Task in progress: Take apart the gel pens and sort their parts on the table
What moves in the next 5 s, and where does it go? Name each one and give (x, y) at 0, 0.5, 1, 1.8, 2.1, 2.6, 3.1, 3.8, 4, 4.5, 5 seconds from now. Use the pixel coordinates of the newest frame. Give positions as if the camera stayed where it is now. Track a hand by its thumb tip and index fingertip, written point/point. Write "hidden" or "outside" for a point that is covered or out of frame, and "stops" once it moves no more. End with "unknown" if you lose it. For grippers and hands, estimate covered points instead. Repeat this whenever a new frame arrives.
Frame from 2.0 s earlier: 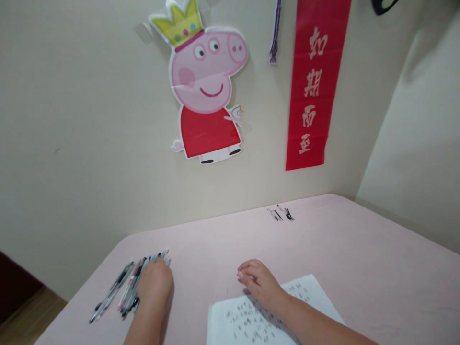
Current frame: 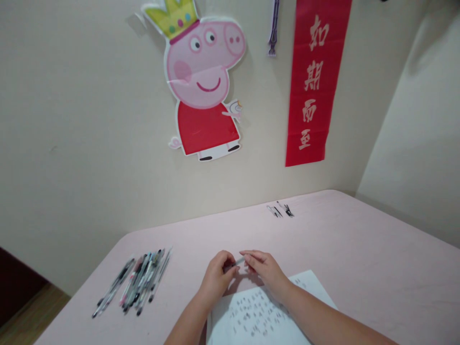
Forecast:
left hand: (234, 270)/(234, 267) (234, 268)/(235, 269) (235, 270)/(235, 270) (238, 267)/(240, 273) (236, 267)/(239, 276) (233, 267)/(236, 271) (230, 267)/(233, 271) (232, 267)/(234, 270) (231, 267)/(234, 270) (232, 265)/(234, 270) (230, 264)/(233, 263)
right hand: (244, 256)/(238, 255) (246, 254)/(240, 256) (246, 255)/(240, 257) (246, 256)/(240, 258) (244, 258)/(239, 259) (245, 255)/(247, 271) (244, 262)/(245, 261) (246, 258)/(246, 271) (247, 264)/(245, 264) (247, 262)/(245, 264) (252, 260)/(247, 257)

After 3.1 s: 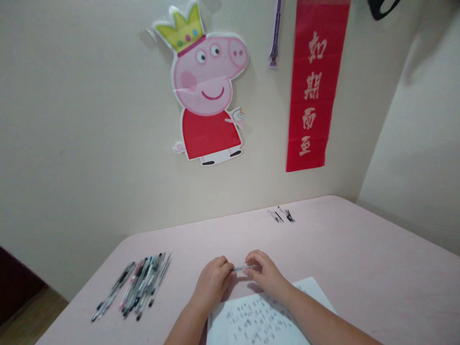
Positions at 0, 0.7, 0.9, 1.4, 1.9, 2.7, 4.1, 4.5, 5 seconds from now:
clear gel pen with black end: (234, 269) (235, 269) (235, 270) (233, 269) (228, 266) (223, 264) (228, 269) stops
black ink refill: hidden hidden hidden hidden hidden (232, 261) (243, 268) (248, 265) (248, 264)
left hand: (230, 272)/(234, 276) (232, 272)/(235, 275) (232, 272)/(234, 275) (233, 270)/(234, 275) (230, 269)/(234, 268) (221, 266)/(227, 267) (225, 271)/(231, 273) (221, 267)/(229, 269) (221, 266)/(229, 269)
right hand: (245, 267)/(245, 266) (246, 263)/(246, 276) (248, 269)/(245, 269) (248, 267)/(246, 269) (252, 265)/(248, 262) (257, 260)/(253, 257) (256, 267)/(251, 270) (259, 264)/(255, 266) (259, 263)/(256, 266)

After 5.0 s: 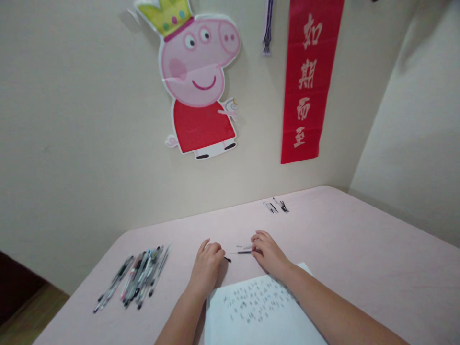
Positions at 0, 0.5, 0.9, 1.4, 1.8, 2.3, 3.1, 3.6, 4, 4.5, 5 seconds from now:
translucent pen barrel section: (244, 247) (244, 247) (244, 247) (244, 247) (244, 247) (244, 247) (246, 249) (243, 261) (237, 262) hidden hidden
black ink refill: (244, 253) (244, 253) (244, 252) (244, 253) (244, 253) (252, 238) (249, 246) (240, 255) (239, 257) hidden hidden
left hand: (217, 256)/(225, 259) (220, 256)/(227, 260) (220, 256)/(227, 259) (223, 259)/(226, 263) (224, 258)/(227, 261) (209, 257)/(220, 253) (218, 265)/(229, 266) (228, 264)/(236, 263) (224, 263)/(232, 258) (212, 258)/(220, 253) (229, 272)/(239, 273)
right hand: (255, 252)/(251, 254) (255, 252)/(251, 254) (255, 252)/(251, 254) (255, 252)/(251, 254) (255, 252)/(251, 254) (261, 242)/(259, 242) (260, 248)/(255, 250) (251, 258)/(247, 260) (239, 262)/(236, 250) (229, 261)/(221, 251) (270, 236)/(260, 226)

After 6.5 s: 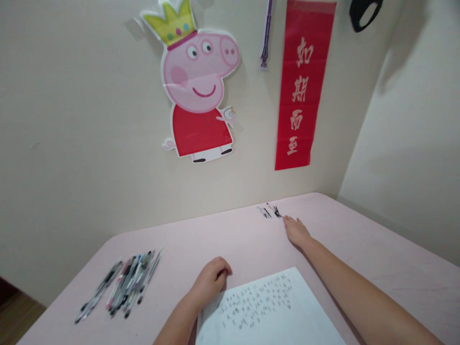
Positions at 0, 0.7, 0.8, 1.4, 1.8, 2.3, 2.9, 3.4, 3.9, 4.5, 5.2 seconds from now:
slim clear gel pen: (150, 277) (150, 277) (150, 277) (150, 277) (150, 277) (156, 266) (166, 266) (212, 262) (215, 269) (215, 274) (210, 270)
left hand: (222, 275)/(231, 277) (222, 276)/(231, 277) (220, 277)/(230, 278) (220, 277)/(229, 277) (207, 262)/(213, 260) (160, 262)/(159, 261) (165, 262)/(168, 262) (212, 264)/(219, 260) (225, 268)/(230, 269) (227, 269)/(230, 274) (224, 268)/(227, 262)
right hand: (287, 225)/(282, 218) (246, 253)/(238, 241) (236, 268)/(227, 255) (235, 278)/(226, 263) (235, 280)/(226, 265) (235, 280)/(226, 264) (234, 280)/(226, 264) (238, 266)/(229, 250) (236, 265)/(228, 264) (237, 267)/(229, 266) (240, 260)/(234, 259)

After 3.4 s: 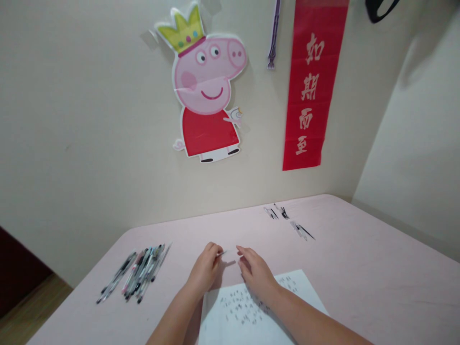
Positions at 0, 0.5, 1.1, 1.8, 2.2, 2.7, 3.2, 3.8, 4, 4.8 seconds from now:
slim clear gel pen: (216, 258) (219, 264) (219, 268) (214, 265) (217, 248) (214, 251) (223, 251) (219, 250) stops
clear pen cap: hidden hidden hidden (238, 255) (249, 253) hidden hidden hidden hidden hidden
small black pen end plug: hidden hidden hidden hidden hidden (229, 262) (239, 258) (239, 258) (240, 258) hidden
left hand: (217, 260)/(224, 257) (230, 265)/(234, 266) (232, 266)/(234, 271) (229, 264)/(231, 259) (219, 251)/(223, 254) (210, 241)/(213, 241) (220, 248)/(219, 245) (221, 249)/(218, 247) stops
right hand: (242, 263)/(234, 248) (240, 262)/(232, 261) (241, 265)/(233, 263) (244, 258)/(239, 257) (251, 255)/(247, 255) (243, 258)/(236, 258) (240, 255)/(241, 269) (238, 261)/(240, 264) (241, 255)/(241, 268) (240, 260)/(240, 267)

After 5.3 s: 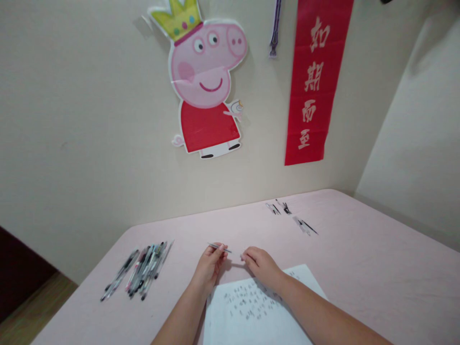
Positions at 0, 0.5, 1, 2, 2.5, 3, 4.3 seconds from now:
slim clear gel pen: (224, 249) (224, 247) (222, 247) (220, 249) (213, 247) (221, 247) (246, 244)
left hand: (226, 246)/(222, 246) (229, 248)/(225, 241) (232, 249)/(230, 244) (231, 249)/(230, 252) (223, 243)/(221, 247) (223, 243)/(221, 246) (243, 261)/(242, 260)
right hand: (243, 256)/(243, 265) (246, 257)/(245, 258) (245, 259)/(244, 259) (244, 260)/(243, 260) (249, 253)/(247, 256) (245, 260)/(238, 259) (257, 248)/(253, 253)

